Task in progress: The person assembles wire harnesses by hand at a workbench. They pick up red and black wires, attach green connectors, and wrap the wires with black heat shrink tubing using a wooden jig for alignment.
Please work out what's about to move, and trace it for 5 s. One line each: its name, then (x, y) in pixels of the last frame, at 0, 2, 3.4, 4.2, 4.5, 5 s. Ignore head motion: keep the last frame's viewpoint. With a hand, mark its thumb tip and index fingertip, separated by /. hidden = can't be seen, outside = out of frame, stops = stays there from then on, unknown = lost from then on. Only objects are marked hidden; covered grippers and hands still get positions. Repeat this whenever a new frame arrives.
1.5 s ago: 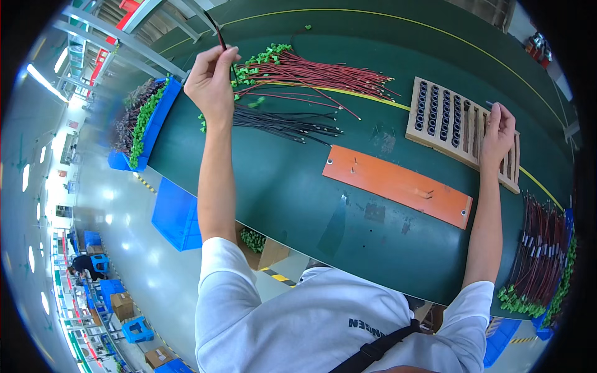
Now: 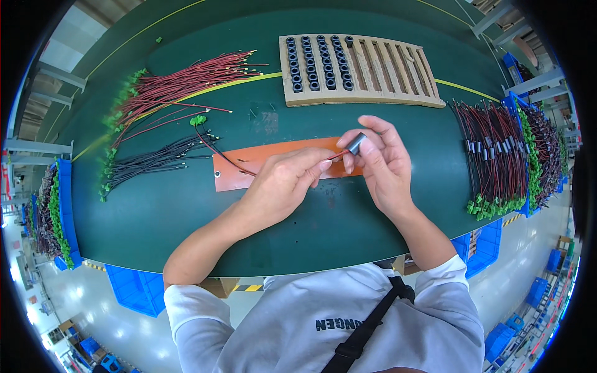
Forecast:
red and black wire pair with green connectors: (271, 173) (557, 188) hidden (336, 134) (311, 143) (322, 152)
black cylindrical ferrite sleeve: (355, 144) hidden hidden (338, 133) (311, 143) (316, 152)
left hand: (326, 164)/(334, 154) (246, 160)/(216, 39) (199, 132)/(191, 68) (242, 162)/(244, 145) (215, 160)/(223, 153) (231, 165)/(235, 153)

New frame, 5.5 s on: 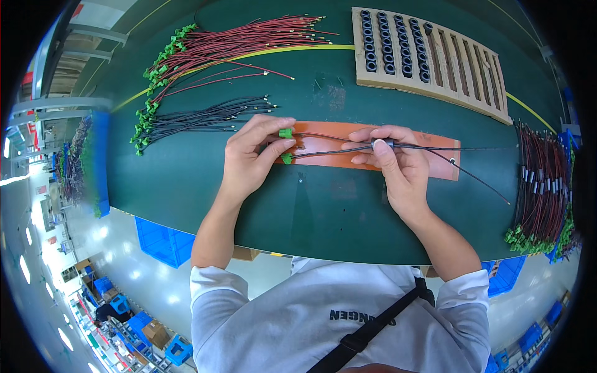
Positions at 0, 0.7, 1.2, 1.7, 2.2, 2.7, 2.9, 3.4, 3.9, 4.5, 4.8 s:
red and black wire pair with green connectors: (396, 145) (396, 145) (395, 144) (392, 147) (371, 131) (341, 128) (336, 125) (353, 94) (347, 102) (342, 114) (332, 118)
black cylindrical ferrite sleeve: (383, 144) (382, 145) (383, 145) (380, 146) (359, 141) (357, 147) (360, 146) (354, 151) stops
left hand: (286, 139)/(292, 124) (293, 148)/(289, 132) (289, 155)/(289, 143) (291, 146)/(293, 136) (309, 156)/(324, 147) (262, 86)/(277, 63) (236, 85)/(248, 64) (327, 149)/(322, 140) (324, 150)/(314, 146) (341, 163)/(337, 159) (345, 161)/(342, 150)
right hand: (378, 144)/(372, 131) (377, 144)/(368, 132) (378, 146)/(370, 134) (373, 147)/(368, 137) (345, 147)/(344, 136) (346, 145)/(345, 148) (348, 144)/(347, 144) (354, 129)/(349, 138) (355, 127)/(350, 138) (357, 142)/(350, 136) (366, 142)/(360, 139)

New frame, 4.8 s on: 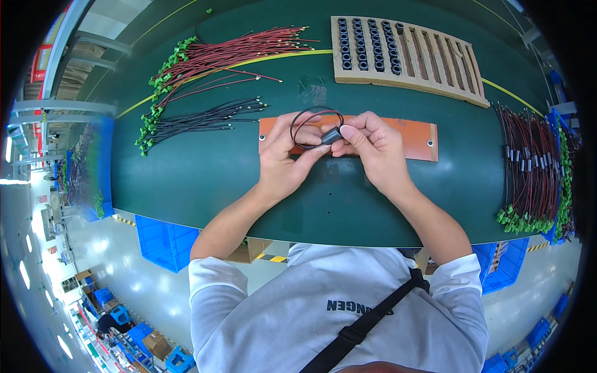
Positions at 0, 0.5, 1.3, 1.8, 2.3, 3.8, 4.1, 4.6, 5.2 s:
red and black wire pair with green connectors: (312, 111) (343, 129) (358, 155) (354, 153) (353, 147) (353, 138) (354, 137) (363, 137) (366, 137)
black cylindrical ferrite sleeve: (331, 136) (355, 131) hidden hidden (354, 143) (356, 140) (357, 139) (368, 137) (370, 137)
left hand: (327, 148)/(323, 137) (344, 131)/(348, 115) (372, 142)/(377, 138) (369, 140)/(373, 141) (364, 123)/(371, 123) (346, 145)/(345, 133) (351, 144)/(349, 134) (360, 144)/(358, 135) (363, 141)/(363, 118)
right hand: (343, 129)/(339, 128) (397, 121)/(395, 120) (389, 135)/(389, 133) (390, 132)/(391, 135) (390, 133)/(393, 136) (387, 139)/(395, 144) (388, 138)/(397, 143) (394, 138)/(403, 142) (417, 136)/(425, 143)

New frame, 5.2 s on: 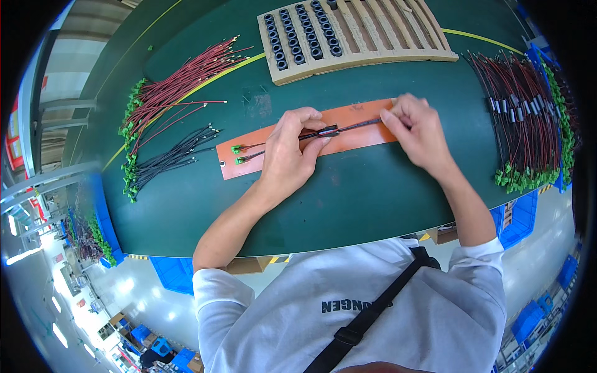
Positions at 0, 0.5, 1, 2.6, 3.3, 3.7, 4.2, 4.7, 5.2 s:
red and black wire pair with green connectors: (325, 133) (333, 128) (337, 127) (330, 133) stops
left hand: (323, 137)/(315, 114) (369, 121)/(367, 120) (377, 123)/(367, 129) (317, 149)/(322, 131) (322, 140)/(320, 125) stops
right hand: (382, 116)/(393, 121) (383, 116)/(393, 125) (380, 110)/(391, 120) (383, 118)/(401, 125) (381, 129)/(395, 127) (379, 131)/(391, 128) (383, 122)/(395, 123) (383, 116)/(389, 118) (377, 119)/(384, 123)

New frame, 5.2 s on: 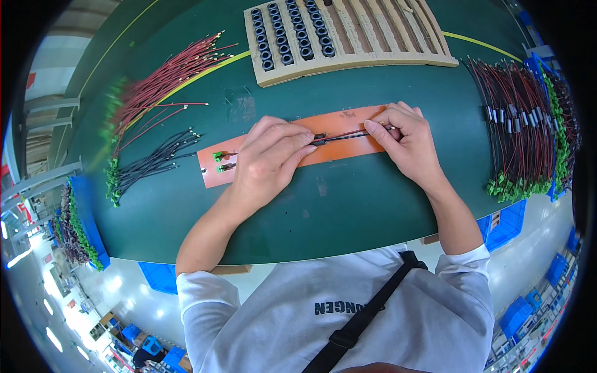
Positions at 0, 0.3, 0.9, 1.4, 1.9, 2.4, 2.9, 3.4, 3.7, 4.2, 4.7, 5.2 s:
left hand: (306, 147)/(308, 135) (303, 144)/(309, 137) (303, 137)/(303, 136) (296, 136)/(312, 117) (298, 138)/(328, 113) (296, 142)/(314, 110) (297, 141)/(311, 125) (302, 144)/(320, 127) (301, 139)/(312, 120) (299, 140)/(307, 118) (304, 140)/(314, 128) (301, 153)/(310, 151)

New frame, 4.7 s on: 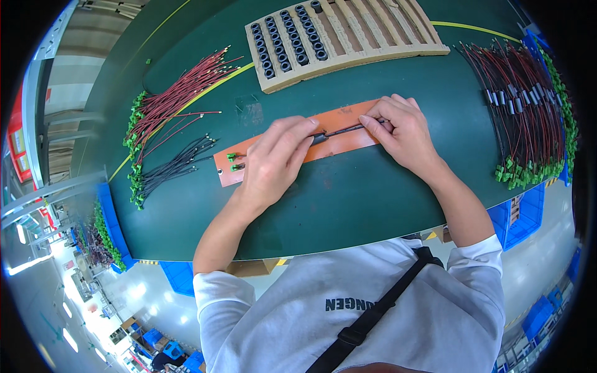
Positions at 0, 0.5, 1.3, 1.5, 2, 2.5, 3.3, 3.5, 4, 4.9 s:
left hand: (307, 138)/(313, 125) (306, 151)/(311, 147) (311, 147)/(309, 122) (311, 148)/(310, 124) (313, 147)/(312, 124) (315, 149)/(317, 134) (314, 147)/(316, 132) (315, 147)/(318, 131) (316, 147)/(319, 130) (313, 148)/(316, 123)
right hand: (365, 120)/(375, 123) (366, 120)/(375, 124) (368, 127)/(374, 124) (373, 130)/(379, 120) (375, 121)/(384, 123) (381, 116)/(396, 123) (380, 120)/(386, 122) (382, 119)/(387, 123) (383, 117)/(389, 122) (387, 117)/(391, 118)

